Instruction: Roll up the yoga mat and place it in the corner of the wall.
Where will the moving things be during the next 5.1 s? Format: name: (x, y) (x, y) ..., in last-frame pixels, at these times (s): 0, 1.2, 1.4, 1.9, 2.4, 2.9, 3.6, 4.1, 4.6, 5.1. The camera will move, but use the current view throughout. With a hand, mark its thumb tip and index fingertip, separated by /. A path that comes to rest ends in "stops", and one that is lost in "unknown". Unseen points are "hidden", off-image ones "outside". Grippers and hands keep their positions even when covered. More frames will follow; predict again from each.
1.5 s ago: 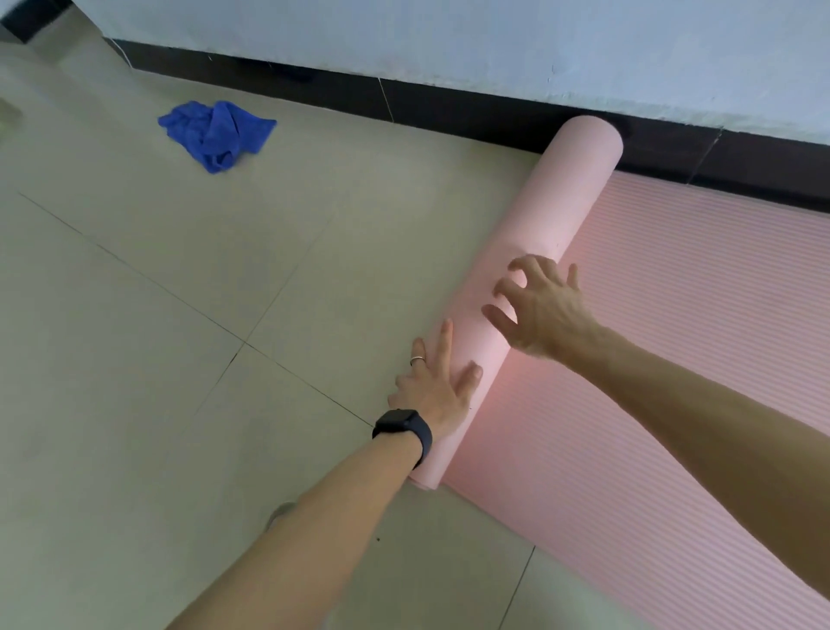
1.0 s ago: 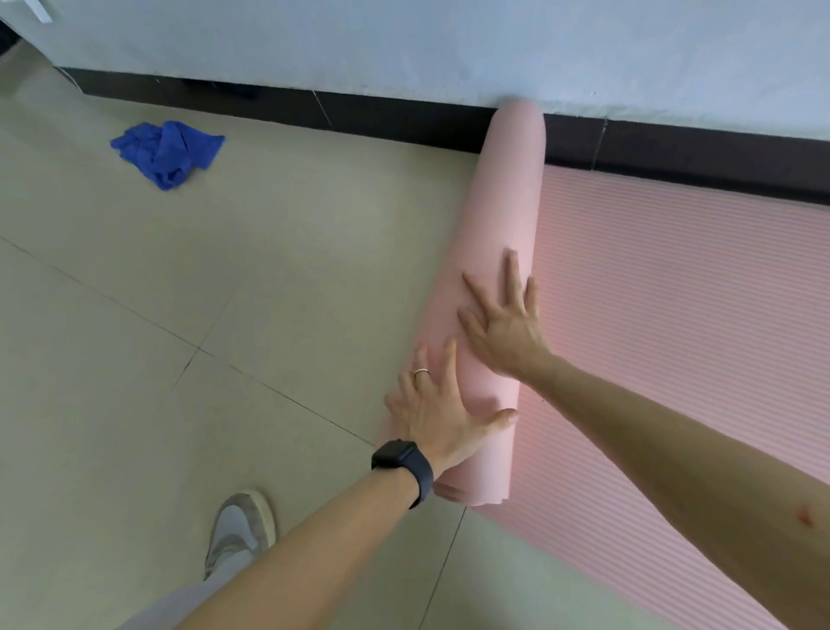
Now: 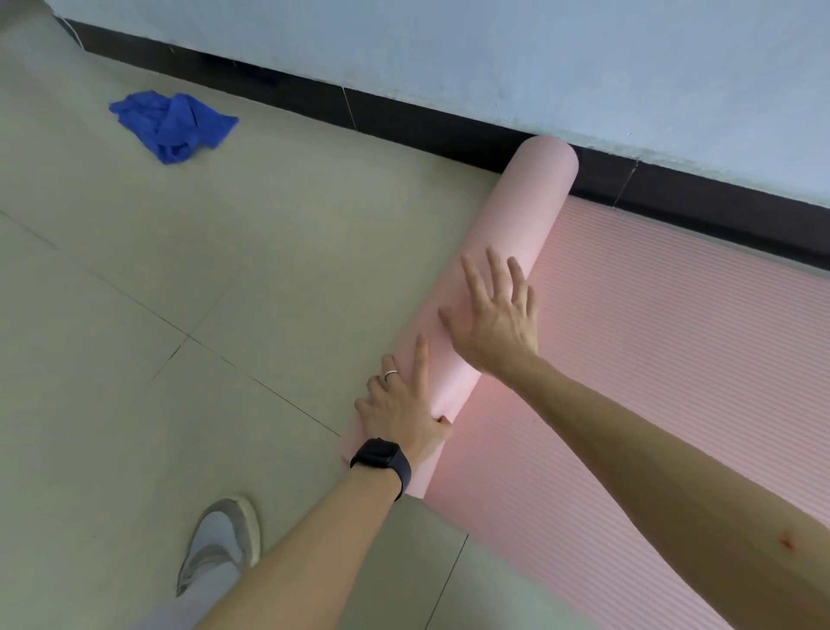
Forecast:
pink yoga mat: (532, 351) (719, 450) (776, 478) outside outside outside outside outside outside outside
left hand: (440, 415)/(416, 335) (662, 428)/(613, 348) (762, 500)/(700, 392) (800, 473)/(800, 406) outside outside outside outside outside outside
right hand: (440, 308)/(469, 253) (729, 431)/(719, 386) (812, 415)/(801, 381) outside outside outside outside outside outside outside

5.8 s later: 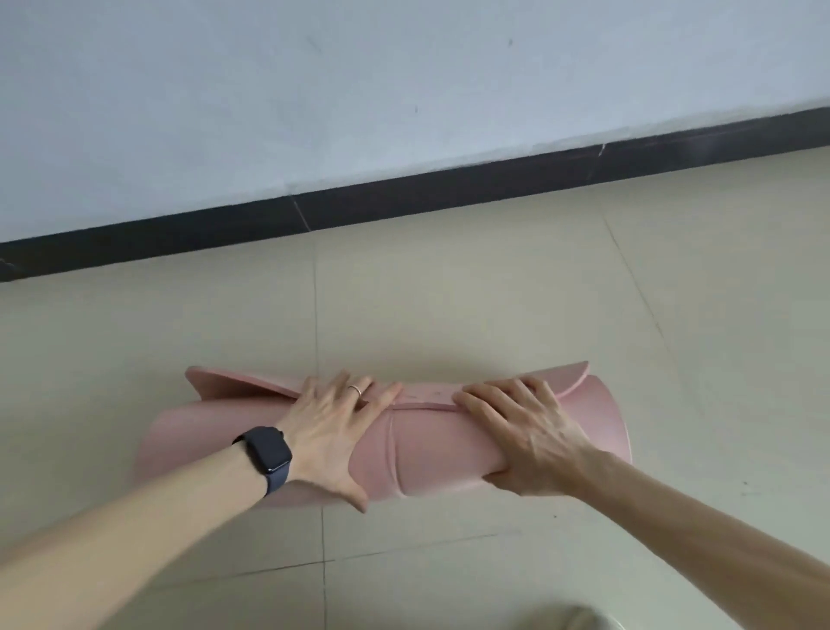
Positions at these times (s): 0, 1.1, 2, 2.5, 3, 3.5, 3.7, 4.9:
pink yoga mat: (396, 435) (243, 511) hidden hidden hidden hidden hidden outside
left hand: (370, 508)/(398, 379) outside/(192, 388) unknown
right hand: (494, 477)/(464, 398) outside/(365, 462) unknown

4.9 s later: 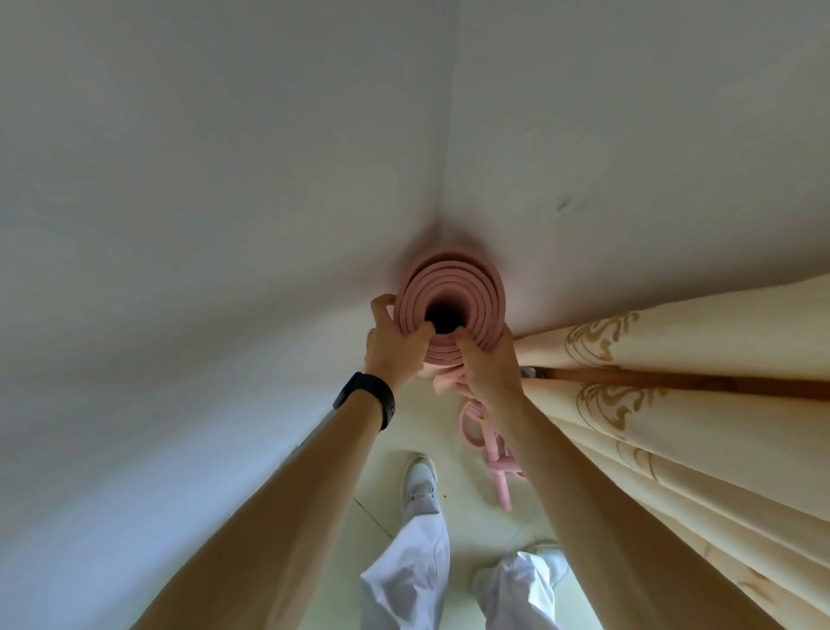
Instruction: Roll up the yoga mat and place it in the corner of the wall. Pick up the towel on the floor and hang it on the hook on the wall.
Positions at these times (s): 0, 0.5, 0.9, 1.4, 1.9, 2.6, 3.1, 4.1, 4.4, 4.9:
pink yoga mat: (449, 314) (452, 304) (464, 303) stops
left hand: (433, 321)/(404, 298) (445, 312)/(396, 273) (409, 354)/(383, 310) outside/(342, 554) unknown
right hand: (453, 328)/(477, 314) (460, 321)/(497, 298) (491, 353)/(525, 314) outside unknown

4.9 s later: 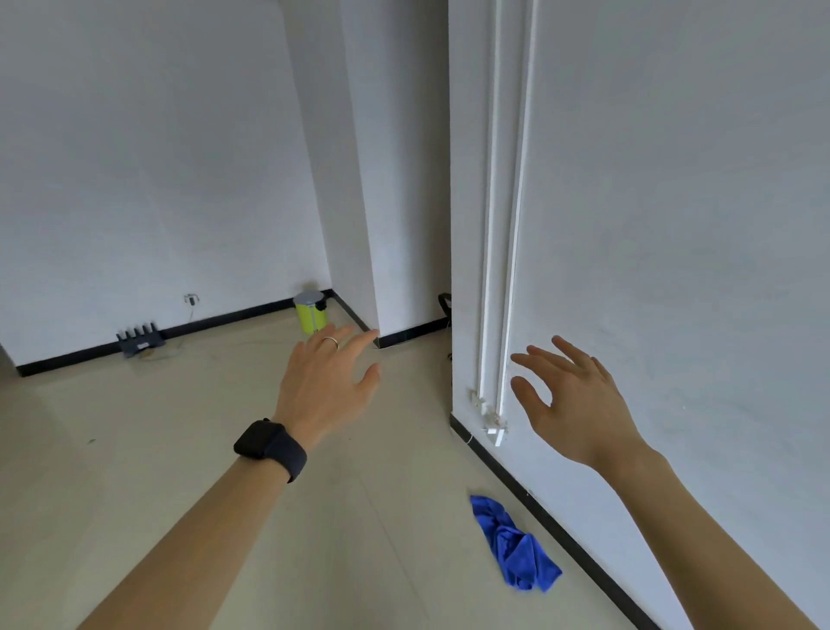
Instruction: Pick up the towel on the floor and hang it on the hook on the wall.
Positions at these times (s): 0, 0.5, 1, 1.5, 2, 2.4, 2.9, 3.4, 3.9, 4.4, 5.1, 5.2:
blue towel: (515, 548) (515, 548) (515, 548) (515, 548) (503, 516) (497, 476) (531, 412) (589, 448) outside hidden hidden hidden
left hand: (374, 365)/(374, 332) (453, 386)/(458, 376) (450, 477)/(455, 474) (457, 559)/(460, 546) (457, 550)/(464, 544) (482, 475)/(486, 477) (542, 412)/(539, 420) (647, 436)/(651, 444) outside unknown
right hand: (521, 380)/(513, 360) (514, 414)/(518, 406) (493, 513)/(500, 513) (494, 581)/(505, 575) (497, 565)/(503, 562) (514, 498)/(509, 487) (555, 421)/(563, 408) (655, 480)/(657, 478) unknown

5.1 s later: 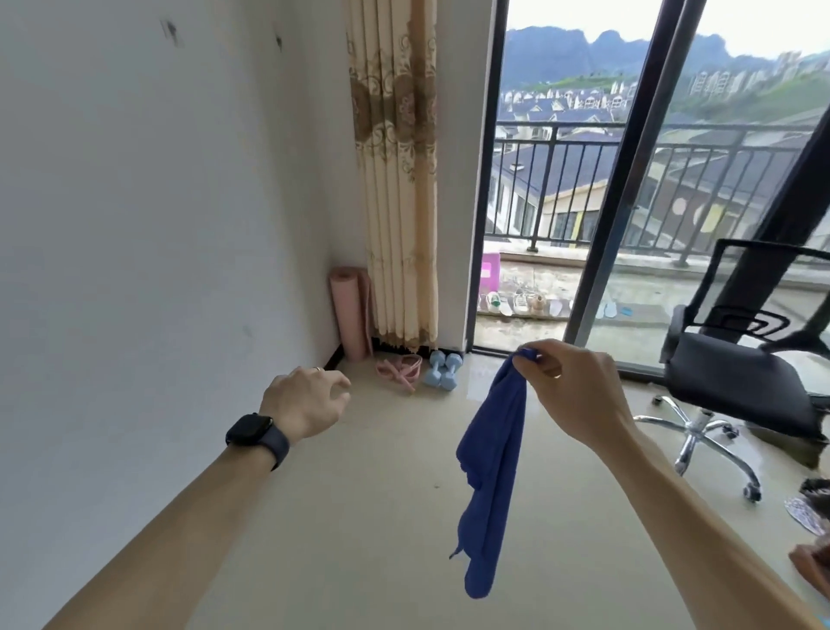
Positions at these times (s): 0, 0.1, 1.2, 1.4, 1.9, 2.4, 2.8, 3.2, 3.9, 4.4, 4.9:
blue towel: (492, 470) (501, 402) (424, 233) (401, 222) (325, 204) (270, 170) (241, 143) (221, 129) (240, 149) (238, 139) (235, 139)
left hand: (346, 389)/(351, 382) (365, 352)/(367, 348) (369, 235)/(368, 238) (346, 227)/(342, 230) (286, 182)/(282, 183) (253, 127)/(254, 127) (212, 91)/(214, 91) (183, 76)/(191, 79) (225, 103)/(211, 101) (218, 90)/(216, 91) (216, 86)/(210, 86)
right hand: (523, 361)/(519, 358) (521, 316)/(516, 315) (419, 208)/(415, 207) (388, 197)/(386, 198) (314, 168)/(312, 169) (256, 113)/(252, 112) (239, 107)/(239, 108) (237, 90)/(236, 96) (233, 102)/(234, 97) (240, 104)/(231, 107) (223, 73)/(227, 82)

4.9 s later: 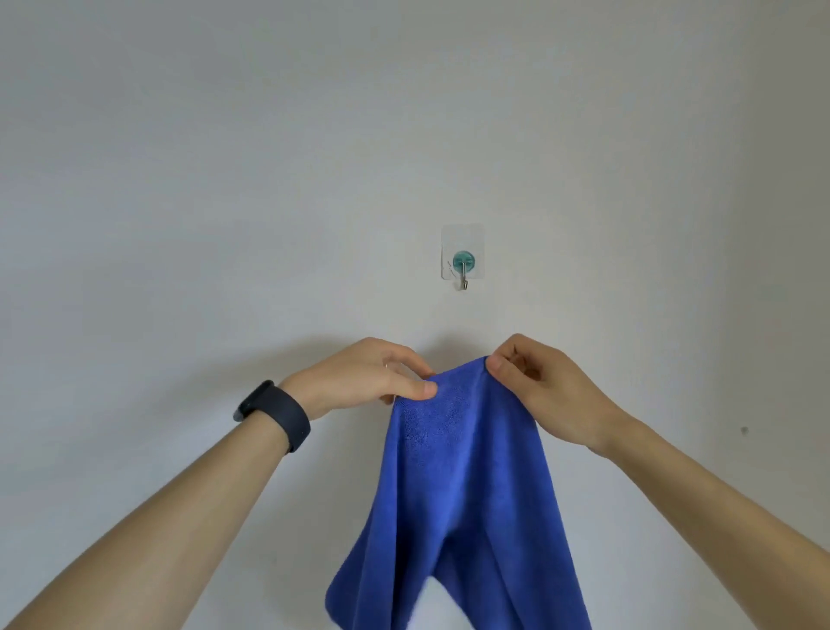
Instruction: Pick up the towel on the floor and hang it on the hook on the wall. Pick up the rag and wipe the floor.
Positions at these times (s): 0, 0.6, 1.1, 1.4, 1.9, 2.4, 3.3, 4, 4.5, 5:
blue towel: (456, 500) (505, 501) (452, 420) (460, 400) (470, 434) (465, 450) (465, 450) hidden hidden hidden
left hand: (437, 386)/(438, 381) (460, 360)/(461, 362) (440, 278)/(427, 283) (428, 262)/(417, 271) (466, 424)/(457, 379) (452, 513)/(451, 463) outside unknown
right hand: (490, 356)/(494, 378) (472, 346)/(470, 365) (503, 282)/(501, 278) (499, 270)/(485, 270) (473, 425)/(484, 378) (473, 489)/(505, 446) outside unknown

